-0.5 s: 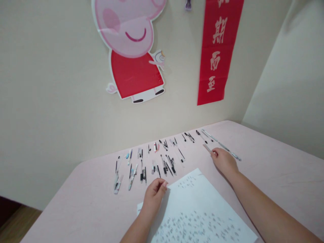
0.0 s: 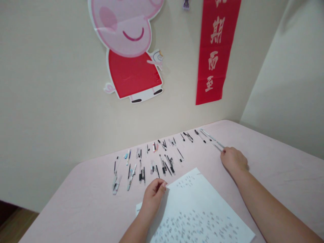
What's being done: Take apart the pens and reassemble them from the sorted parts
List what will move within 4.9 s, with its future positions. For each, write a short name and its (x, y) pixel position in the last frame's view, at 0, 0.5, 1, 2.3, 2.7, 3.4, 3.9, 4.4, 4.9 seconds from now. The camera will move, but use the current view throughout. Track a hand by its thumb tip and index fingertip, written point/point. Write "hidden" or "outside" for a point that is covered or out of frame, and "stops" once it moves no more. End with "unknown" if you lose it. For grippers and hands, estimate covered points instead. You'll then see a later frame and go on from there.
clear pen barrel with black grip: (189, 137) (189, 137) (189, 137) (189, 140) (189, 146) (190, 146) (171, 161) (157, 183) (158, 188)
left hand: (166, 182)/(165, 188) (168, 183)/(166, 189) (168, 188)/(169, 190) (166, 193)/(169, 194) (166, 193)/(170, 195) (166, 194)/(170, 195) (165, 183)/(166, 184) (157, 176)/(161, 180) (156, 176)/(160, 185)
right hand: (223, 152)/(223, 153) (213, 150)/(211, 149) (196, 155)/(192, 151) (190, 143)/(186, 140) (195, 151)/(189, 147) (194, 149)/(194, 152) (176, 162)/(175, 165) (166, 181)/(167, 183) (198, 145)/(195, 145)

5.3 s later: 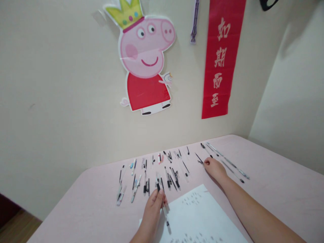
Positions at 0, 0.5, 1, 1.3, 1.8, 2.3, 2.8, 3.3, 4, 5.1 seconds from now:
clear pen barrel with black grip: (164, 209) (164, 210) (165, 211) (164, 208) (161, 195) (166, 195) (167, 196) stops
black ink refill: (200, 160) (199, 160) (199, 160) (200, 161) (206, 154) (186, 165) (184, 169) (182, 169) (177, 177) hidden
left hand: (163, 189)/(165, 200) (164, 189)/(166, 201) (164, 189)/(165, 201) (163, 189)/(166, 200) (163, 188)/(167, 196) (170, 193)/(172, 199) (173, 195)/(174, 201) stops
right hand: (206, 164)/(205, 165) (203, 165)/(202, 164) (204, 165)/(204, 166) (204, 166)/(205, 167) (201, 161)/(200, 162) (177, 172)/(180, 174) (175, 176)/(177, 177) (174, 179)/(177, 179) (171, 191)/(168, 189) (203, 165)/(195, 162)

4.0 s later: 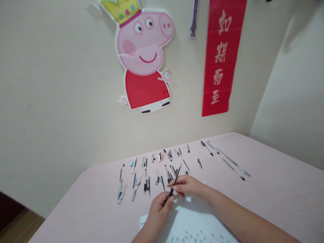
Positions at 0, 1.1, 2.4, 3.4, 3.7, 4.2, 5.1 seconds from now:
small pen tip cone: (201, 167) (201, 167) (177, 172) (173, 185) stops
left hand: (176, 196)/(178, 200) (175, 195)/(176, 200) (169, 195)/(171, 193) stops
right hand: (171, 190)/(168, 188) (203, 163)/(196, 160) (177, 175)/(178, 174) (175, 186)/(173, 186) stops

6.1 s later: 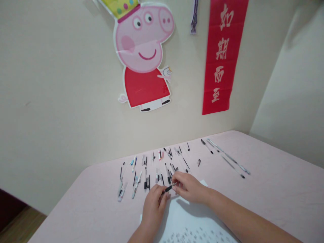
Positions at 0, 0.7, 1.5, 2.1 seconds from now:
left hand: (167, 193)/(170, 191) (167, 193)/(170, 191) (167, 194)/(170, 192) (166, 190)/(166, 200)
right hand: (175, 187)/(174, 187) (175, 186)/(175, 189) (175, 187)/(175, 189) (175, 194)/(163, 186)

